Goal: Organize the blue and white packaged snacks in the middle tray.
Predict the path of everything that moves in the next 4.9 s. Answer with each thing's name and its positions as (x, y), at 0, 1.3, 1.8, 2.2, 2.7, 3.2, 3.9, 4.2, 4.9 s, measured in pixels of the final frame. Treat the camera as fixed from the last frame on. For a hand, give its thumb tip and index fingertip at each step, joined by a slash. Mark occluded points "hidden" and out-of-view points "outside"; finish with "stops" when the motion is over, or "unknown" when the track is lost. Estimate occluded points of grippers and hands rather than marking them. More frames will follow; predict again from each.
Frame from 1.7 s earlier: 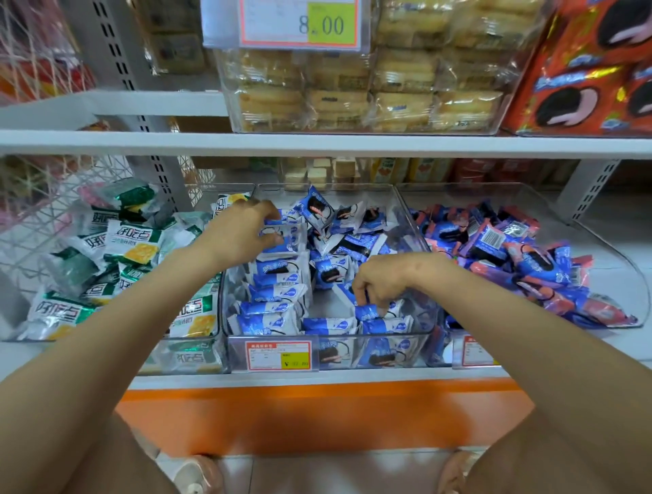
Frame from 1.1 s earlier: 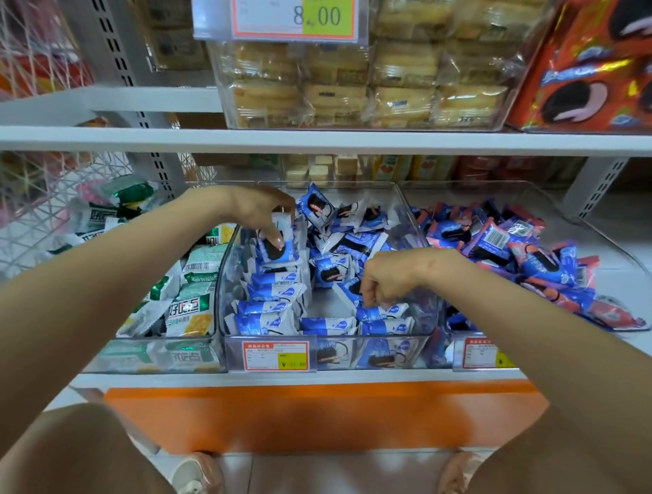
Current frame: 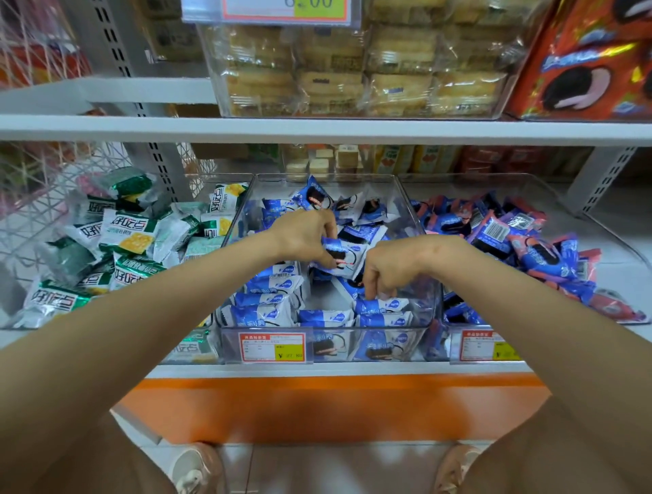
blue and white cookie packet: (343, 258) (333, 306) stops
blue and white cookie packet: (346, 207) (346, 207) (346, 207) (346, 215) (343, 214) (335, 277) (328, 291) stops
blue and white cookie packet: (359, 235) (359, 235) (359, 235) (359, 235) (359, 235) (359, 235) (339, 252) (334, 256) (336, 263)
left hand: (337, 264)/(333, 237) (320, 312)/(328, 300) (336, 293)/(342, 288) (325, 255)/(331, 252) (327, 221)/(312, 205) (331, 275)/(336, 258) (322, 296)/(331, 282) (315, 300)/(327, 279) (313, 300)/(328, 283)
right hand: (382, 295)/(367, 300) (384, 293)/(372, 301) (383, 284)/(368, 295) (337, 203)/(369, 207) (341, 215)/(348, 198) (375, 259)/(360, 254) (366, 282)/(361, 273) (361, 291)/(341, 272) (333, 274)/(333, 253)

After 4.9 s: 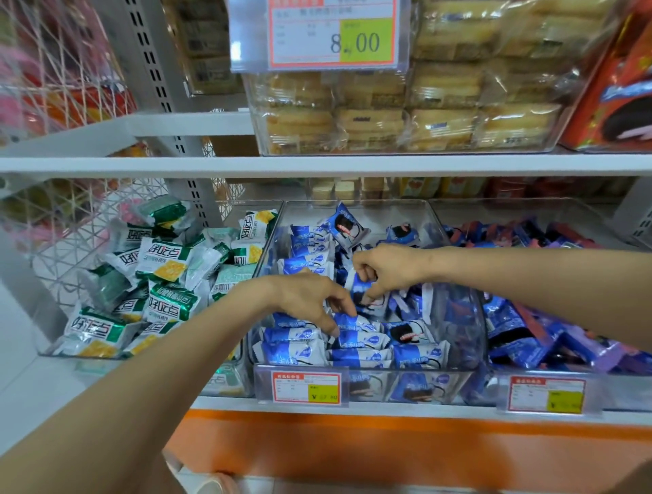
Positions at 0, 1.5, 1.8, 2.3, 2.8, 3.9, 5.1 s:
blue and white cookie packet: (367, 293) (359, 308) stops
blue and white cookie packet: (401, 304) (400, 313) (397, 286) (374, 295) (370, 296) (360, 295) (357, 293)
blue and white cookie packet: (345, 226) (345, 226) (345, 226) (345, 226) (345, 226) (345, 226) (387, 205)
left hand: (343, 332)/(358, 313) (345, 323)/(362, 300) (341, 321)/(357, 299) (341, 321)/(357, 301) (341, 321)/(358, 300) (340, 316)/(345, 292) (336, 240)/(342, 227)
right hand: (363, 303)/(362, 281) (404, 309)/(386, 300) (386, 285)/(393, 270) (371, 296)/(364, 279) (385, 279)/(392, 281) (372, 283)/(365, 284) (378, 202)/(394, 205)

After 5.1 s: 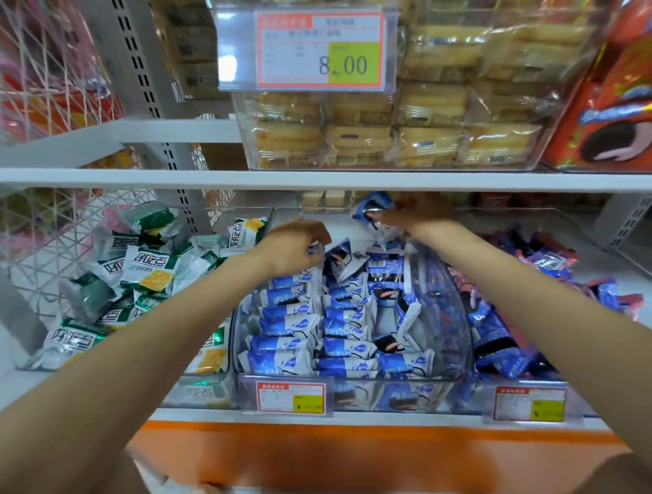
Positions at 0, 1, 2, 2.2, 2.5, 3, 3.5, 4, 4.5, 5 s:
blue and white cookie packet: (377, 216) (414, 221) (347, 247) (348, 250) (347, 251) (347, 266) (341, 285) stops
blue and white cookie packet: hidden hidden hidden hidden hidden hidden (352, 243) (349, 238) (305, 243) (300, 245)
blue and white cookie packet: (386, 271) (386, 271) (386, 271) (386, 271) (386, 271) (386, 271) (386, 271) (386, 271) (379, 251) (438, 230)
left hand: (326, 249)/(332, 236) (344, 236)/(353, 222) (344, 254)/(345, 233) (350, 253)/(345, 234) (347, 257)/(340, 230) (355, 255)/(347, 236) (347, 268)/(342, 245) (352, 247)/(332, 217) (313, 248)/(288, 221) (397, 304)/(405, 273)
right hand: (368, 212)/(384, 215) (412, 213)/(430, 210) (398, 228)/(393, 218) (380, 255)/(378, 227) (383, 251)/(381, 230) (384, 256)/(383, 222) (385, 278)/(390, 258) (371, 237)/(370, 227) (391, 253)/(394, 251) (430, 235)/(445, 237)

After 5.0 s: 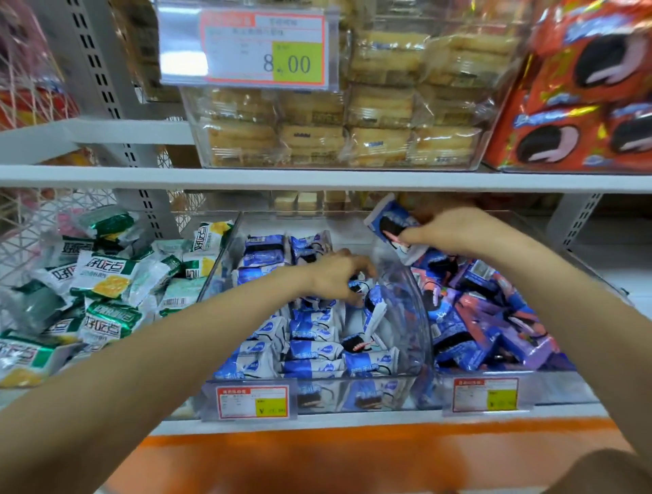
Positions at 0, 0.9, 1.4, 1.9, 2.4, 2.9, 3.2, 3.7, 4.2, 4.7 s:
blue and white cookie packet: (310, 287) (310, 287) (310, 287) (310, 287) hidden hidden hidden hidden (324, 289) (305, 283)
blue and white cookie packet: (395, 228) (419, 227) (419, 227) (418, 226) (411, 226) (414, 227) (414, 226) (414, 228) (373, 254) (358, 307)
blue and white cookie packet: (373, 304) (359, 280) (355, 274) (358, 278) (365, 289) (364, 289) (364, 288) (364, 287) (360, 287) hidden
left hand: (365, 304)/(373, 274) (353, 285)/(360, 256) (353, 275)/(348, 251) (360, 271)/(357, 246) (361, 306)/(358, 280) (359, 302)/(351, 259) (361, 305)/(351, 257) (360, 305)/(359, 257) (334, 304)/(325, 275) (304, 302)/(304, 280)
right hand: (392, 236)/(408, 237) (414, 231)/(416, 230) (409, 228)/(413, 225) (409, 226)/(418, 227) (404, 229)/(405, 224) (407, 228)/(408, 224) (407, 227)/(409, 222) (408, 232)/(409, 228) (373, 259)/(375, 239) (366, 307)/(369, 296)

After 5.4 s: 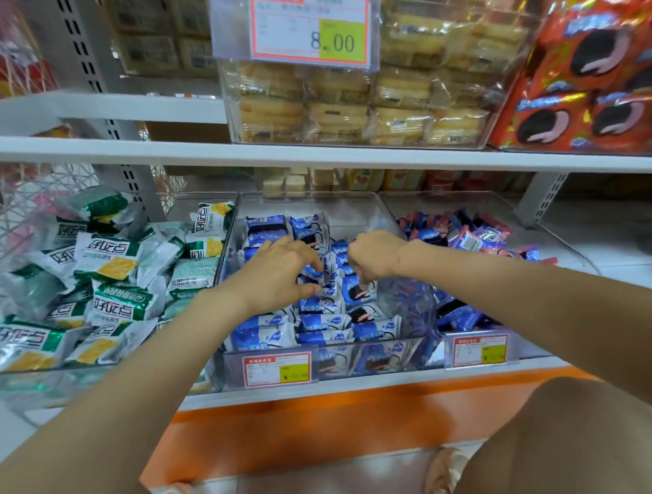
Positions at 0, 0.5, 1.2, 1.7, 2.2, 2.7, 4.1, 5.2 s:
blue and white cookie packet: (311, 273) (317, 276) (317, 278) (309, 265) (305, 263) (335, 256) hidden hidden
blue and white cookie packet: (359, 289) (356, 293) (363, 302) (364, 304) (364, 304) (364, 304) hidden hidden
left hand: (325, 284)/(324, 263) (331, 292)/(329, 273) (328, 289)/(328, 270) (274, 238)/(274, 227) (279, 241)/(277, 234) (320, 262)/(306, 230) (373, 314)/(372, 305) (361, 317)/(357, 298)
right hand: (359, 282)/(364, 272) (371, 319)/(371, 302) (364, 302)/(376, 279) (307, 265)/(309, 244) (304, 273)/(304, 252) (335, 248)/(336, 230) (376, 238)/(371, 241) (368, 263)/(374, 244)

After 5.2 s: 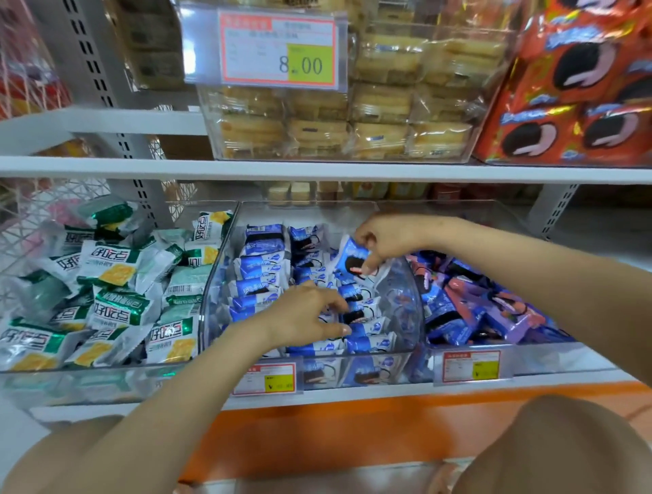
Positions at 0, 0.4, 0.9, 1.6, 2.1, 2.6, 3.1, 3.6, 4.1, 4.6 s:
blue and white cookie packet: (264, 235) (264, 235) (264, 235) (264, 235) (264, 235) (264, 235) (300, 219) (310, 255) (305, 249) (302, 249)
blue and white cookie packet: (358, 262) (362, 296) (363, 303) (362, 313) stops
left hand: (351, 327)/(350, 307) (347, 346)/(359, 328) (342, 342)/(350, 328) (343, 334)/(338, 325) (341, 336)/(339, 327) (254, 247)/(255, 239) (229, 249)/(234, 247) (231, 246)/(238, 244) (236, 251)/(240, 249) (241, 252)/(247, 250)
right hand: (361, 272)/(368, 253) (369, 301)/(365, 281) (375, 310)/(349, 281) (360, 318)/(351, 304) (366, 315)/(363, 309) (278, 237)/(278, 214) (298, 210)/(304, 225) (308, 246)/(320, 244) (313, 260)/(313, 240) (311, 255)/(303, 236)

